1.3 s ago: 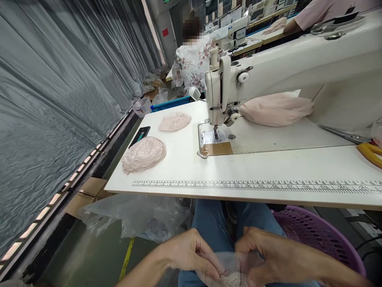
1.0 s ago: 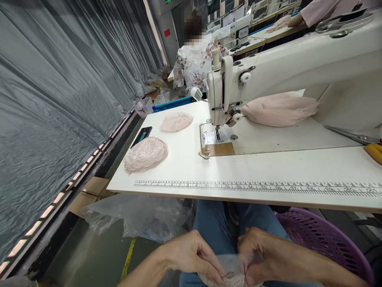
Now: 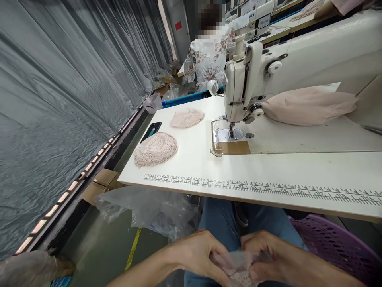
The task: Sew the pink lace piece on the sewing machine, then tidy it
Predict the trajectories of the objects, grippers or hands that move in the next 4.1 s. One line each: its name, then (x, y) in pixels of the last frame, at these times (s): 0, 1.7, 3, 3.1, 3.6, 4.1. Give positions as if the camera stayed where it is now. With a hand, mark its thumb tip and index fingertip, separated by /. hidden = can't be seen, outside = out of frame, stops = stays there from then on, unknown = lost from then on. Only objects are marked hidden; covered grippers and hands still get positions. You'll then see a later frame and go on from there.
pink lace piece with sheer mesh: (239, 270) (242, 277) (241, 268) (242, 267) (238, 254) (237, 256)
left hand: outside/(234, 275) outside/(237, 283) outside/(240, 266) outside/(240, 264) (239, 276)/(226, 257) (245, 270)/(238, 256)
right hand: (246, 278)/(254, 283) outside (253, 284)/(254, 284) (254, 286)/(256, 284) (253, 272)/(267, 270) (253, 274)/(266, 268)

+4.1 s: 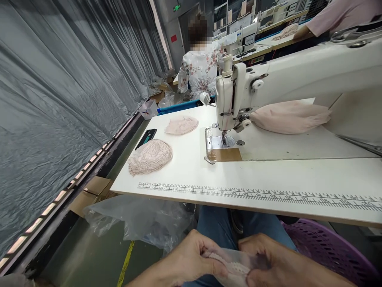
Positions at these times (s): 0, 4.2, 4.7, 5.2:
pink lace piece with sheer mesh: (232, 267) (323, 281) (310, 270) (298, 268)
left hand: (240, 283)/(233, 267) outside (327, 286)/(316, 282) (307, 273)/(300, 277)

